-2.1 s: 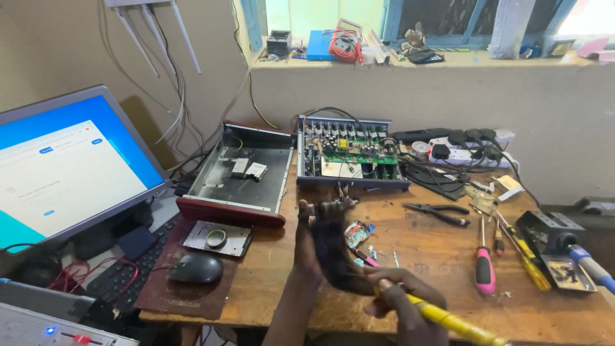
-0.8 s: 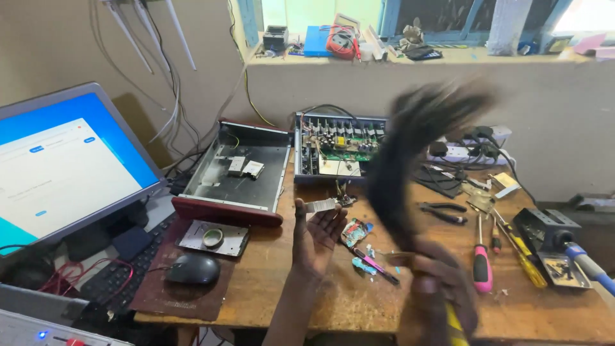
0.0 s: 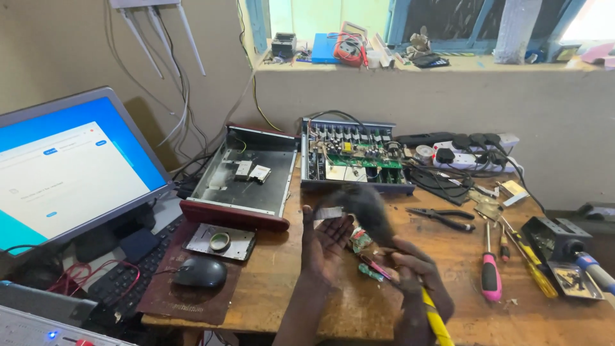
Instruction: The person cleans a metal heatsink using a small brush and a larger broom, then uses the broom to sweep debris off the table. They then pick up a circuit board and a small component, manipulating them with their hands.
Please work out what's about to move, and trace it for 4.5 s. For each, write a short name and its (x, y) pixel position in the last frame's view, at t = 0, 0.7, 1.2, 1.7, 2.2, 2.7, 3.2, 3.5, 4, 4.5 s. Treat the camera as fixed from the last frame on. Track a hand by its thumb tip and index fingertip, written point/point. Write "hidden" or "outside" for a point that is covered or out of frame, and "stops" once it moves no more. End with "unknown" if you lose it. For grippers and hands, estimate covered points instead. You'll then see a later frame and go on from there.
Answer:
hair broom with yellow handle: (399, 259) (484, 271) (519, 303) (524, 296) (527, 288) (483, 258) (470, 274) (392, 304) (411, 286) (417, 269)
left hand: (304, 211)/(337, 211) (305, 210)/(342, 213) (306, 213)/(333, 212) (302, 210)/(334, 214) (306, 216)/(333, 216) (306, 217)/(331, 213) (304, 214)/(339, 221) (323, 227)/(339, 225) (309, 217)/(338, 218) (308, 216)/(341, 217)
right hand: (403, 268)/(395, 259) (457, 292)/(453, 295) (455, 283)/(422, 302) (462, 289)/(428, 294) (511, 303)/(498, 258) (518, 300)/(490, 279) (545, 303)/(489, 293) (440, 289)/(407, 294) (450, 292)/(431, 292) (450, 287)/(441, 280)

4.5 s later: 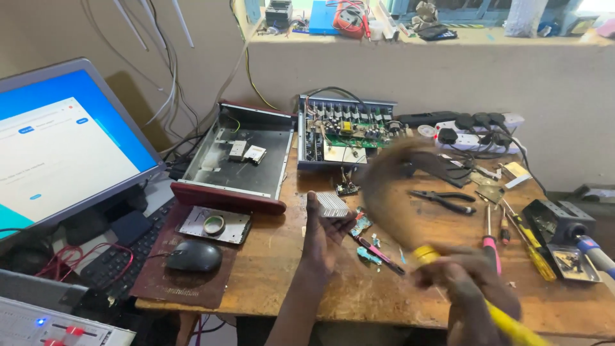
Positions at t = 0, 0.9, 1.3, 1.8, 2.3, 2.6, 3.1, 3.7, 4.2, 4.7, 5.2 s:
hair broom with yellow handle: (425, 255) (398, 264) (500, 244) (479, 244) (472, 244) (440, 256) (429, 261) (424, 246) (432, 257) (363, 294) (394, 313)
finned metal heatsink: (332, 204) (327, 202) (263, 147) (243, 168) (240, 170) stops
pink and black toothbrush: (379, 254) (379, 254) (379, 254) (379, 254) (379, 254) (379, 254) (379, 254) (382, 237) (343, 231) (232, 240) (232, 243)
crumpled red and blue wrapper: (360, 223) (360, 223) (360, 223) (360, 223) (360, 223) (360, 223) (360, 223) (360, 223) (360, 223) (360, 223) (375, 213)
crumpled light blue scrap: (369, 256) (369, 256) (369, 256) (369, 256) (369, 256) (369, 256) (369, 256) (369, 256) (369, 256) (369, 256) (398, 257)
left hand: (309, 199)/(342, 199) (313, 194)/(337, 196) (275, 163)/(259, 132) (240, 181)/(241, 159) (263, 170)/(258, 149) (354, 240)/(358, 221) (348, 244)/(358, 230) (309, 245)/(311, 230) (343, 248)/(353, 260) (241, 249)/(255, 252) (242, 254)/(255, 257)
right hand: (459, 273)/(448, 265) (440, 272)/(426, 265) (526, 264)/(519, 260) (508, 259)/(503, 249) (462, 264)/(461, 265) (426, 306)/(420, 285) (444, 287)/(416, 269) (394, 253)/(392, 250) (424, 268)/(440, 252) (369, 313)/(365, 266) (402, 324)/(397, 290)

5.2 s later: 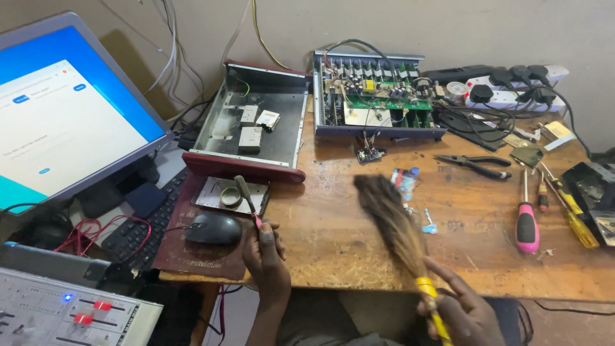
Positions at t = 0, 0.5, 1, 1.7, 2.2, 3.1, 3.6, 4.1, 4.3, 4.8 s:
hair broom with yellow handle: (424, 284) (410, 282) (492, 285) (490, 334) (447, 274) (468, 276) (472, 294) (503, 328) (521, 336) (503, 300)
pink and black toothbrush: (257, 218) (257, 217) (334, 201) (331, 198) (328, 199) (382, 187) (388, 191) (414, 198) (413, 201) (423, 159)
crumpled red and blue wrapper: (404, 182) (524, 184) stops
crumpled light blue scrap: (429, 228) (525, 221) (525, 221) (525, 221) (525, 221) (525, 221) (475, 213) (514, 242) stops
left hand: (265, 228)/(278, 230) (266, 226)/(279, 228) (338, 212)/(348, 219) (336, 211)/(348, 218) (334, 211)/(346, 216) (385, 199)/(393, 210) (391, 201)/(397, 215) (418, 209)/(417, 225) (419, 212)/(412, 228) (424, 171)/(409, 184)
right hand: (434, 295)/(426, 261) (425, 298)/(412, 257) (500, 302)/(497, 266) outside/(492, 309) (454, 291)/(453, 250) (474, 290)/(476, 260) (487, 307)/(483, 280) (519, 343)/(516, 314) outside/(537, 319) (519, 310)/(509, 284)

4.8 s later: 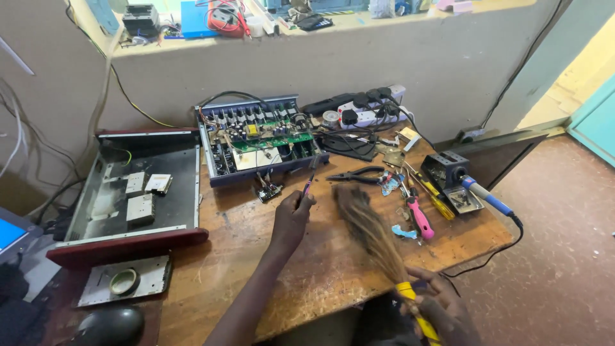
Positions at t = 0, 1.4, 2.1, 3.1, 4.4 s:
hair broom with yellow handle: (405, 288) (414, 315) (448, 305) (423, 296) (462, 278)
pink and black toothbrush: (307, 187) (298, 187) (303, 198) (441, 221) (351, 175)
left hand: (313, 197)/(304, 212) (302, 196)/(306, 202) (311, 198)/(311, 206) (424, 216)/(444, 220) (360, 182)/(363, 162)
right hand: (415, 293)/(406, 273) (420, 328)/(414, 293) (450, 307)/(439, 281) (427, 295)/(416, 276) (463, 286)/(448, 255)

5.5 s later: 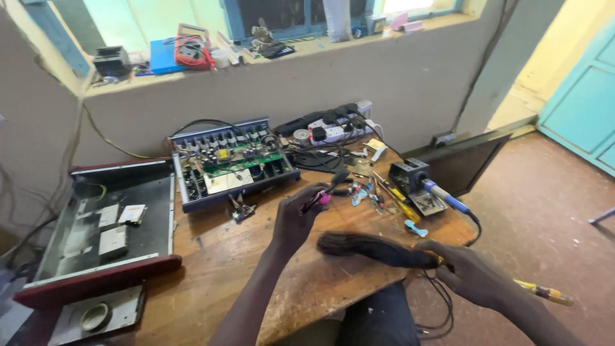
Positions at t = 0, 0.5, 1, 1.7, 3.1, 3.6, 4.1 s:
hair broom with yellow handle: (437, 259) (469, 269) (453, 239) (403, 269) (393, 218) (388, 222) (390, 217)
pink and black toothbrush: (316, 198) (320, 199) (318, 203) (288, 221) (389, 238) (362, 200) (318, 233)
left hand: (327, 203)/(328, 187) (331, 203)/(332, 188) (328, 206)/(329, 191) (299, 221)/(297, 208) (369, 230)/(380, 227) (365, 223)/(372, 206) (315, 251)/(317, 239)
right hand: (444, 271)/(417, 249) (475, 277)/(447, 254) (453, 247)/(433, 224) (401, 277)/(392, 249) (386, 225)/(389, 204) (393, 237)/(402, 217) (327, 230)/(321, 229)

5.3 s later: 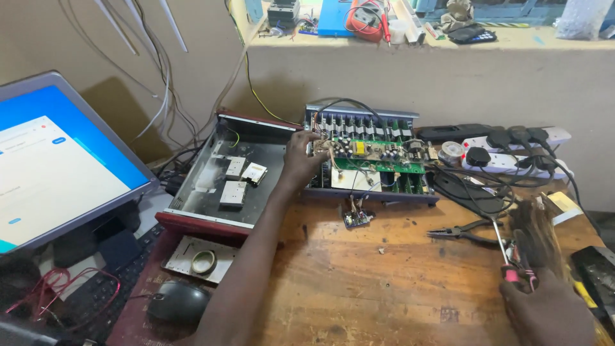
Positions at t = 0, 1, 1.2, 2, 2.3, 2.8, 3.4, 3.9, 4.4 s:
pink and black toothbrush: (529, 274) (423, 195) (430, 193) (369, 208) (419, 209) (446, 235) (452, 302) (441, 306) (456, 324)
open blue chassis with circuit boards: (366, 159) (362, 158) (364, 155) (367, 156) (366, 165) (371, 203) (371, 258) (372, 263) (368, 263)
small wired circuit board: (357, 218) (357, 218) (357, 218) (359, 217) (400, 214) (421, 235) (424, 291) (423, 292) (426, 297)
left hand: (327, 153)/(321, 140) (320, 177)/(299, 168) (322, 181)/(312, 174) (333, 180)/(323, 187) (335, 187)/(324, 193) (335, 235)/(332, 240) (327, 301)/(331, 303) (320, 327)/(332, 336) (286, 238)/(294, 225)
right hand: (507, 279)/(533, 277) (422, 187)/(427, 199) (416, 185)/(431, 197) (338, 223)/(368, 214) (377, 218)/(406, 214) (405, 237)/(436, 227) (409, 309)/(444, 296) (403, 316)/(433, 295) (416, 320)/(432, 303)

